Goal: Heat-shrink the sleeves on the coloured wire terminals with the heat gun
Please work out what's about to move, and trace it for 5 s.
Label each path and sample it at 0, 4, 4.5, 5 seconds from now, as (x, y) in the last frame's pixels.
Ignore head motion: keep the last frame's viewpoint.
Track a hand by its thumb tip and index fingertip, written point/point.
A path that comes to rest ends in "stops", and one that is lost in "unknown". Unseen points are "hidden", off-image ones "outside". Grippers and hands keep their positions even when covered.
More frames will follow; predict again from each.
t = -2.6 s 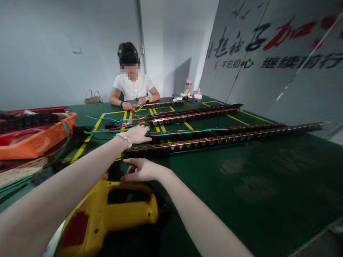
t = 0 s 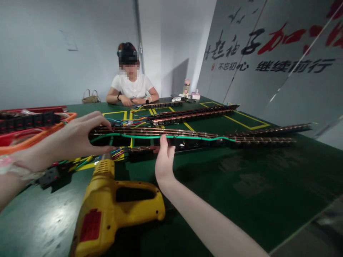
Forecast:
long black socket strip with green wire: (188, 139) (191, 143) (196, 140) (187, 140)
left hand: (113, 144)/(109, 129) (109, 152)/(107, 156) (125, 152)/(123, 154) (112, 163)/(116, 158)

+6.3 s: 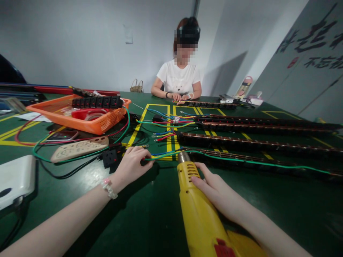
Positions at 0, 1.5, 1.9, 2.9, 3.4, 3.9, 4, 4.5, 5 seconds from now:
yellow heat gun: (203, 214) (209, 208) (185, 213) (165, 214) (213, 205) (215, 206) (210, 207) (178, 212) (162, 215)
long black socket strip with green wire: (260, 164) (253, 164) (248, 164) (242, 162) (249, 162) (251, 163) (250, 163) (243, 162) (240, 160)
left hand: (152, 161)/(149, 160) (146, 148)/(137, 159) (146, 149)/(136, 159) (146, 148)/(138, 159) stops
right hand: (190, 174)/(190, 166) (199, 170)/(198, 188) (175, 171)/(180, 189) (157, 175)/(165, 194) (207, 169)/(205, 185) (208, 171)/(206, 186) (203, 172)/(201, 186) (169, 172)/(174, 191) (154, 175)/(162, 195)

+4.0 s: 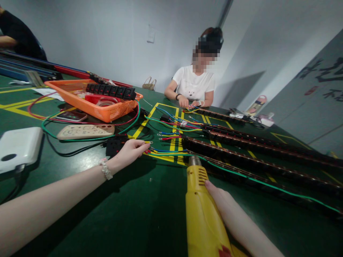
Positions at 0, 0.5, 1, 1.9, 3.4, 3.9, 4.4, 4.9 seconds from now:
yellow heat gun: (205, 218) (172, 214) (156, 213) hidden (150, 219) (174, 218) (204, 220) (194, 218)
long black socket strip with green wire: (257, 181) (250, 178) (248, 176) (246, 176) (242, 176) (245, 177) (249, 179) (246, 177)
left hand: (152, 144)/(140, 154) (152, 144)/(141, 154) (152, 145)/(142, 153) (151, 146)/(141, 154) (150, 144)/(150, 145) (149, 145)/(150, 147) (155, 152)/(148, 159) (154, 149)/(145, 157)
right hand: (206, 180)/(199, 195) (171, 172)/(170, 193) (156, 172)/(158, 194) unknown

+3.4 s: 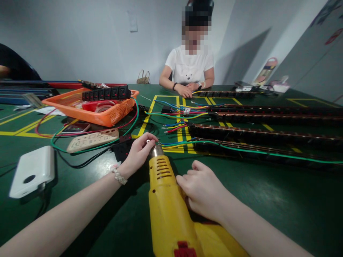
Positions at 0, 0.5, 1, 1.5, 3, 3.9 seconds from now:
yellow heat gun: (171, 213) (196, 208) (227, 206) (216, 205) (168, 219) (230, 205)
long black socket strip with green wire: (264, 154) (267, 155) (272, 156) (268, 155) (277, 157) (273, 156)
left hand: (156, 140)/(157, 142) (155, 142)/(157, 143) (163, 148)/(158, 155) (161, 144)/(154, 155) (161, 144)/(159, 151) (158, 140)/(156, 151)
right hand: (187, 191)/(182, 187) (208, 187)/(202, 187) (236, 183)/(227, 186) (227, 182)/(220, 188) (188, 202)/(180, 197) (238, 186)/(231, 188)

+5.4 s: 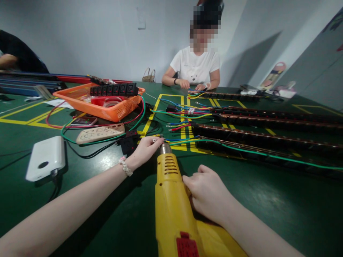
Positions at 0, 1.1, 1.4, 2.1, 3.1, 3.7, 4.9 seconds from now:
yellow heat gun: (175, 207) (225, 200) (218, 203) (174, 209) (207, 201) (222, 202) (181, 204)
long black socket strip with green wire: (267, 157) (263, 155) (263, 154) (262, 155) (260, 154) (259, 153) (254, 154)
right hand: (193, 191)/(187, 188) (236, 182)/(228, 186) (227, 182)/(220, 187) (195, 187)/(185, 182) (223, 178)/(209, 164) (233, 176)/(222, 164) (187, 179)/(173, 165)

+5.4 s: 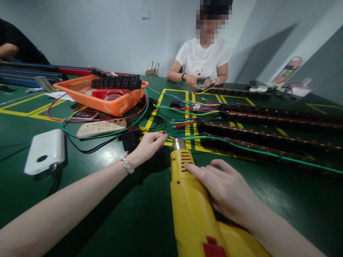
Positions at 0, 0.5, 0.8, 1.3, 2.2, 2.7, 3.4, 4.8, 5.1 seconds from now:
yellow heat gun: (196, 207) (227, 200) (228, 201) (228, 200) (185, 206) (189, 205) (236, 201) (187, 206) (199, 203)
long black socket strip with green wire: (269, 156) (272, 154) (273, 154) (275, 154) (275, 155) (278, 154) (278, 154) (273, 155) (270, 155)
right hand: (202, 182)/(187, 165) (235, 176)/(219, 157) (237, 177)/(221, 158) (235, 175)/(219, 159) (192, 180)/(177, 166) (198, 184)/(182, 165) (249, 177)/(229, 159) (197, 182)/(181, 166) (211, 180)/(192, 164)

